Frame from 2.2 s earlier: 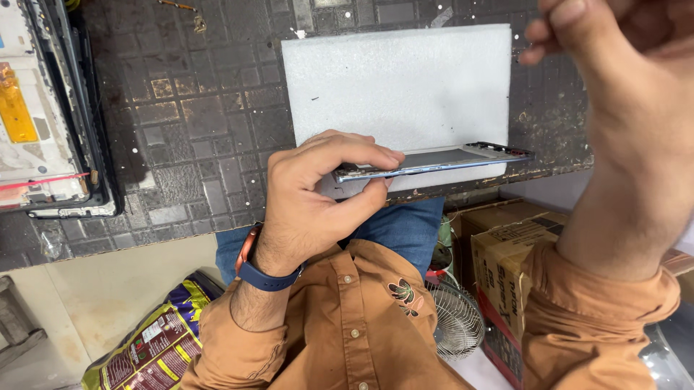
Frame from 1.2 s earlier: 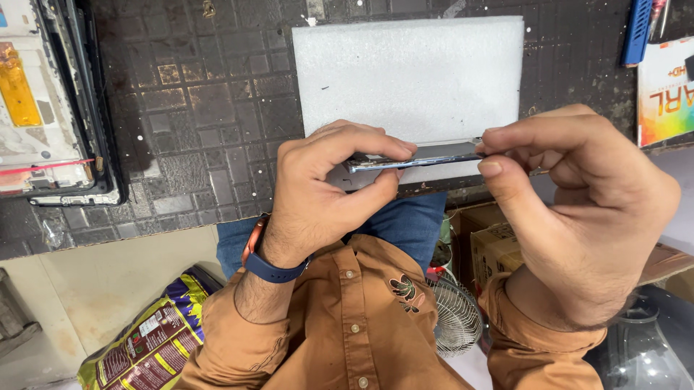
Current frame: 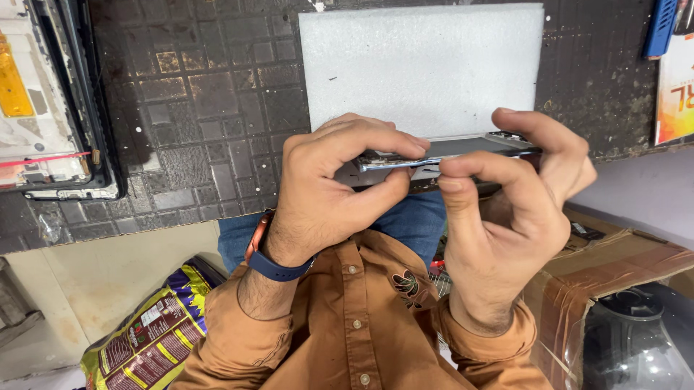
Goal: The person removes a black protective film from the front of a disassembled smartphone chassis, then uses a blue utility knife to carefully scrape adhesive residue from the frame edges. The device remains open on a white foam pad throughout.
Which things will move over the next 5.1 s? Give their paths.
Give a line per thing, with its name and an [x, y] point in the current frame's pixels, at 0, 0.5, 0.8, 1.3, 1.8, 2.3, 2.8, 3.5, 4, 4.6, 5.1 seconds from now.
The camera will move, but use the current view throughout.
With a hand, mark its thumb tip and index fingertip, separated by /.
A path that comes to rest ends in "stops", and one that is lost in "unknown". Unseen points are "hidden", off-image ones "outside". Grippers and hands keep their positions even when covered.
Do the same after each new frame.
blue-edged smartphone chassis: [447, 154] [447, 153] [443, 155] [440, 153] [446, 151] [443, 165] [448, 154] [437, 158] [427, 161] [428, 161] [426, 147]
small thin dark side-button strip: [432, 161] [440, 160] [435, 159] [419, 144] [402, 127] [387, 112] [387, 109] [433, 173] [418, 176] hidden hidden
left hand: [404, 167]/[415, 145] [403, 168]/[416, 146] [405, 167]/[416, 145] [404, 166]/[414, 144] [404, 163]/[415, 140] [398, 188]/[394, 183] [396, 184]/[390, 177] [406, 175]/[395, 161] [405, 174]/[394, 160] [407, 175]/[394, 162] [406, 156]/[400, 136]
right hand: [431, 161]/[446, 170] [438, 153]/[450, 165] [437, 153]/[447, 165] [438, 154]/[449, 158] [460, 156]/[485, 151] [513, 101]/[527, 87] [403, 117]/[399, 100] [445, 179]/[463, 167] [433, 175]/[447, 160] [426, 178]/[434, 166] [434, 148]/[437, 139]

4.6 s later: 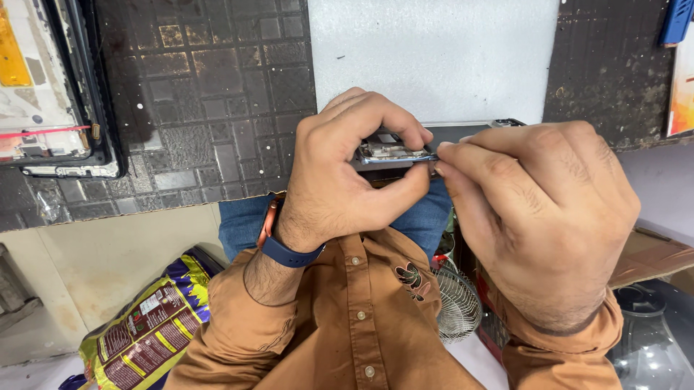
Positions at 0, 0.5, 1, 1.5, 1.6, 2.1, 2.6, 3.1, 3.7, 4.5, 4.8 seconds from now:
blue-edged smartphone chassis: [445, 145] [443, 131] [442, 131] [443, 128] [444, 129] [447, 129] [419, 134] [410, 138] [455, 133] [457, 128] [454, 135]
small thin dark side-button strip: hidden hidden hidden hidden hidden hidden hidden hidden [572, 83] [501, 122] [473, 138]
left hand: [421, 161]/[408, 147] [422, 140]/[416, 119] [424, 135]/[420, 125] [417, 136]/[409, 125] [416, 135]/[411, 124] [416, 137]/[406, 125] [413, 142]/[406, 129] [413, 147]/[404, 134] [415, 144]/[405, 128] [417, 139]/[405, 127] [419, 144]/[407, 133]
right hand: [441, 164]/[451, 149] [450, 133]/[456, 122] [451, 133]/[449, 121] [435, 140]/[429, 117] [433, 145]/[432, 117] [466, 136]/[464, 118] [438, 137]/[466, 136] [437, 151]/[469, 150] [572, 85]/[608, 67] [508, 129]/[520, 123] [477, 144]/[494, 123]

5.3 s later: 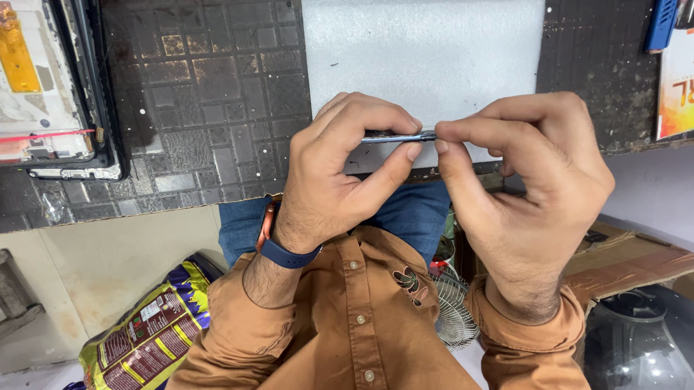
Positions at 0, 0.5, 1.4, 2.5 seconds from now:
right hand: [440, 139]/[453, 126] [437, 142]/[442, 129] [432, 134]/[431, 127] [443, 128]/[437, 122]

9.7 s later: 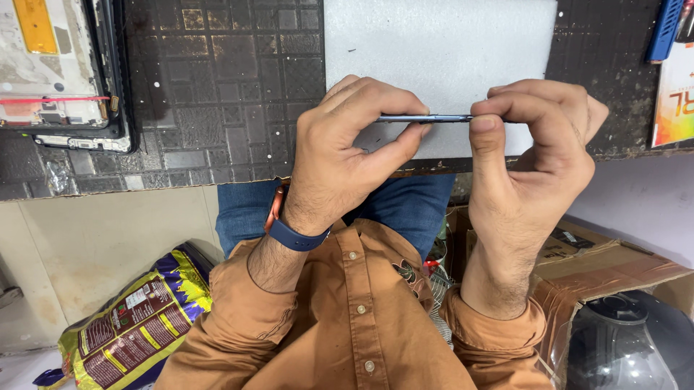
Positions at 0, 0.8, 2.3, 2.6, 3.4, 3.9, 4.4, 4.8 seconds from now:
right hand: [467, 104]/[479, 112] [468, 110]/[478, 118] [490, 121]/[488, 117] [491, 120]/[487, 117] [492, 126]/[485, 112] [494, 130]/[477, 111] [495, 125]/[488, 114] [490, 119]/[479, 113]

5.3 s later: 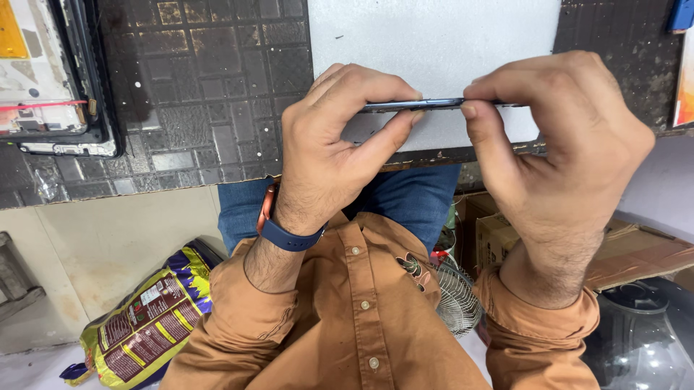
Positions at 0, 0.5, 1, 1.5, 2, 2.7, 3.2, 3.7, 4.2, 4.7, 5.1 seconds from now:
blue-edged smartphone chassis: [455, 103] [458, 102] [465, 103] [465, 104] [466, 104] [463, 102] [464, 104] [464, 104] [465, 102] [465, 114] [466, 119]
left hand: [409, 111]/[403, 101] [410, 113]/[403, 104] [409, 113]/[403, 100] [408, 114]/[403, 98] [410, 113]/[402, 97] [408, 112]/[403, 96] [412, 113]/[406, 100] [413, 114]/[406, 104] [414, 114]/[406, 104] [412, 121]/[403, 108] [423, 109]/[404, 81]
right hand: [487, 113]/[486, 104] [488, 107]/[484, 99] [550, 118]/[560, 107] [582, 114]/[582, 103] [583, 102]/[600, 85] [498, 119]/[497, 108] [496, 112]/[495, 107] [489, 108]/[490, 107] [527, 109]/[521, 102] [568, 133]/[571, 138] [521, 153]/[521, 158]

